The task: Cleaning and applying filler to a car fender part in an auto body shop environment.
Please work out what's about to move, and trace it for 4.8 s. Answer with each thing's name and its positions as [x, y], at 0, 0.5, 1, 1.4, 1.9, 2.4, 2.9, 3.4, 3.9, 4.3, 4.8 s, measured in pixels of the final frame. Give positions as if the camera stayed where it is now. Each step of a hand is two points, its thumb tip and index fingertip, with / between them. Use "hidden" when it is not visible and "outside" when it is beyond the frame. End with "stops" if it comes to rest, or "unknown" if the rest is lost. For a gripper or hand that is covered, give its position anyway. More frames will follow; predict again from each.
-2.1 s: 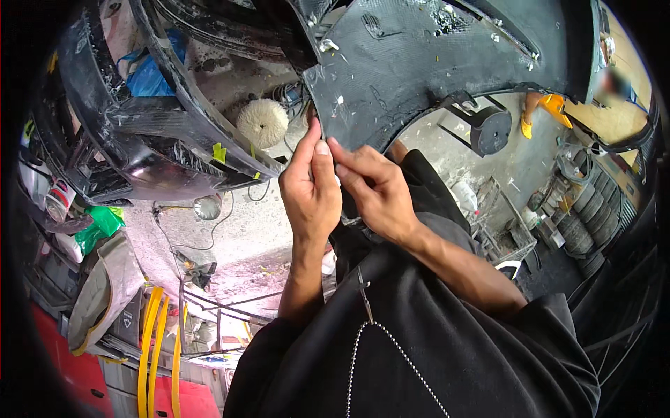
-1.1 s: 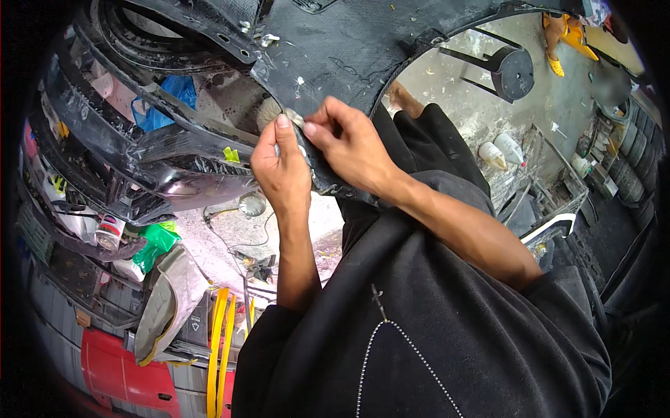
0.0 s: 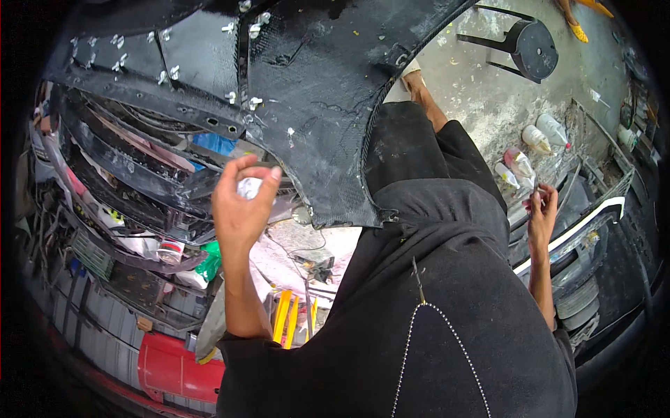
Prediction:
crumpled white rag: [249, 188] [253, 198] [327, 143] [317, 166] [296, 139] [522, 161] [520, 172] [519, 179] [520, 177] [521, 174] [520, 170]
left hand: [277, 173]/[266, 171] [249, 172]/[249, 172] [320, 216]/[276, 178] [344, 209]/[289, 163] [343, 207]/[277, 163] [291, 155]/[267, 143] [276, 165]/[269, 166] [248, 169]/[248, 157] [254, 169]/[253, 161] [251, 168]/[240, 156] [258, 176]/[251, 165]
right hand: [535, 191]/[535, 185] [528, 201]/[531, 193] [324, 157]/[313, 143] [316, 172]/[303, 159] [297, 152]/[297, 139] [517, 162]/[519, 157] [509, 204]/[509, 205] [518, 174]/[516, 173] [516, 172]/[514, 174] stops

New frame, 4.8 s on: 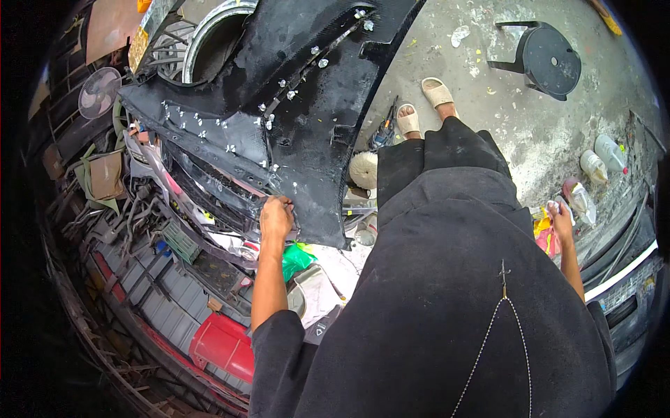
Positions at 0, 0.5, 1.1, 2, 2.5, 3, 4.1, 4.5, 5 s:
crumpled white rag: [553, 207] [556, 208] [551, 203] [293, 196] [305, 204] [311, 195] [302, 203] [309, 205] [312, 205]
left hand: [291, 205]/[289, 197] [294, 200]/[290, 195] [286, 202]/[287, 201] [317, 226]/[300, 202] [319, 225]/[306, 203] [317, 228]/[299, 200] [316, 226]/[308, 204] stops
right hand: [549, 204]/[548, 206] [552, 202]/[551, 202] [547, 199]/[547, 201] [301, 201]/[300, 193] [309, 208]/[304, 198] [318, 212]/[312, 193] [306, 207]/[304, 198] [314, 215]/[306, 205] [316, 216]/[309, 205]

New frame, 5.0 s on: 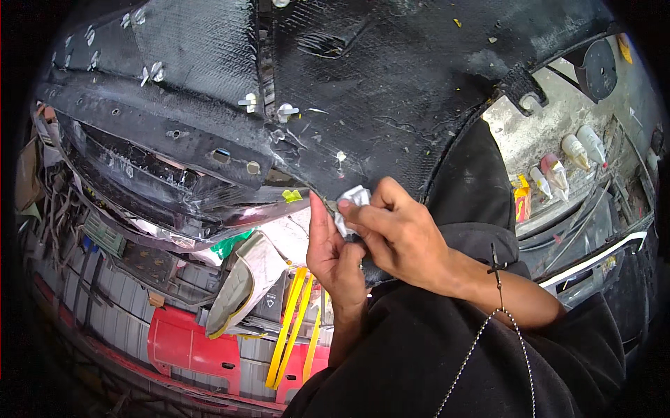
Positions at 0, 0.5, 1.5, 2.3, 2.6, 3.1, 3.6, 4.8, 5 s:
crumpled white rag: [352, 207] [349, 204] [356, 212] [356, 189] [345, 185] [351, 192] [356, 198] [391, 142] [410, 195]
small dark-handled knife: hidden hidden hidden [335, 200] [328, 197] [332, 218] hidden hidden [408, 182]
left hand: [353, 249]/[309, 194] [357, 254]/[316, 194] [359, 250]/[315, 191] [351, 238]/[315, 211] [364, 239]/[319, 207] [361, 241]/[319, 207] [361, 242]/[316, 209] [334, 209]/[314, 200] [277, 185]/[288, 195]
right hand: [362, 229]/[346, 207] [362, 228]/[342, 208] [363, 236]/[344, 214] [350, 181]/[341, 178] [333, 181]/[330, 176] [339, 210]/[332, 205] [337, 199]/[334, 197] [385, 160]/[385, 145] [414, 186]/[410, 163]

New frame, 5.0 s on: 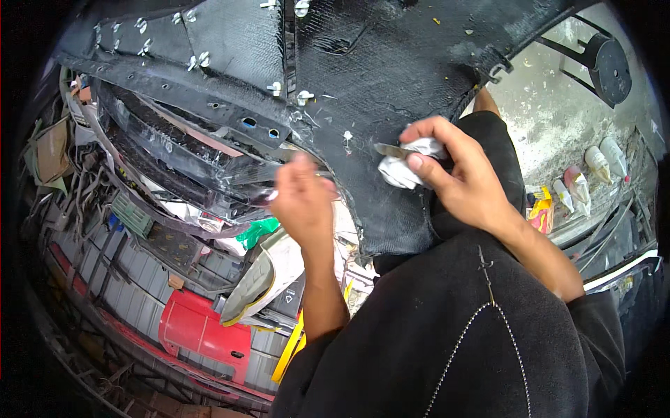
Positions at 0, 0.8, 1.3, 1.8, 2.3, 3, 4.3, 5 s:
crumpled white rag: [405, 165] [373, 171] [348, 134] hidden hidden [590, 245] hidden hidden
small dark-handled knife: [403, 154] [364, 194] [347, 135] [605, 230] [600, 236] [595, 242] [528, 186] [574, 165]
left hand: [297, 157]/[307, 168] [382, 223]/[364, 157] [381, 214]/[364, 152] [354, 161]/[342, 142] [314, 123]/[309, 115] [559, 6]/outside unknown
right hand: [408, 158]/[405, 138] [379, 189]/[364, 172] [355, 157]/[350, 144] [599, 229]/[601, 229] [534, 153]/[538, 157] [589, 244]/[592, 243] [524, 181]/[518, 182] [606, 215]/[606, 213]

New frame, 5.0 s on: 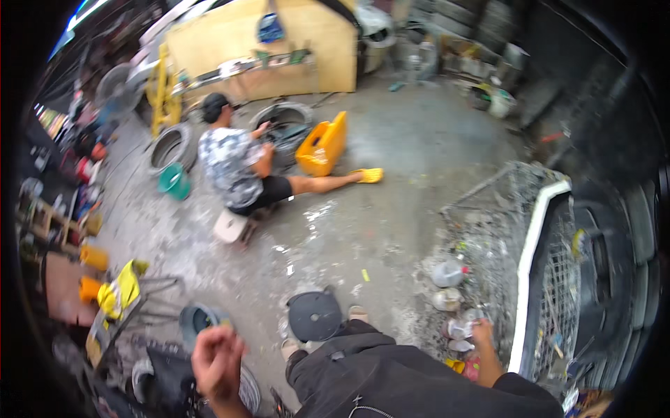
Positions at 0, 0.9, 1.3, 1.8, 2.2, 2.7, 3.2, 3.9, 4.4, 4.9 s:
crumpled white rag: hidden hidden hidden hidden hidden hidden [191, 413] outside outside outside
small dark-handled knife: [402, 358] [400, 285] [395, 283] [389, 279] [383, 276] hidden hidden hidden hidden hidden
left hand: [216, 368]/[212, 346] [214, 358]/[211, 356] [232, 385]/[211, 380] [224, 391]/[216, 387] outside outside [200, 417]/[192, 413] outside outside outside
right hand: [469, 324]/[469, 322] [399, 293]/[398, 293] [385, 278]/[386, 280] [371, 269]/[373, 273] [384, 291]/[389, 290] [363, 318]/[370, 314] [188, 415]/[192, 417] outside outside outside

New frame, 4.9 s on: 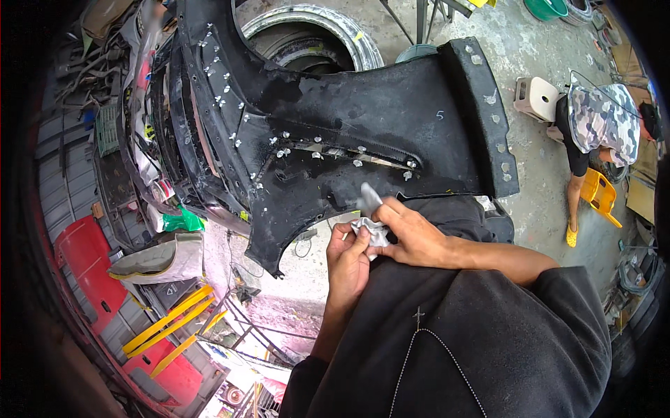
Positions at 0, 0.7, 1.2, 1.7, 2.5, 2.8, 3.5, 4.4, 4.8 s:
crumpled white rag: [371, 227] [389, 244] [379, 226] [350, 132] [340, 140] [335, 141] [363, 143] [332, 139] [346, 145]
left hand: [363, 228]/[358, 218] [367, 235]/[363, 237] [361, 223]/[356, 228] [307, 171]/[282, 164] [304, 160]/[286, 152] stops
right hand: [374, 245]/[377, 221] [380, 250]/[394, 243] [368, 235]/[371, 223] [361, 135]/[355, 134] [347, 141]/[347, 141] [344, 145]/[345, 141] [367, 143]/[362, 138] [344, 137]/[334, 143] [354, 142]/[343, 148]

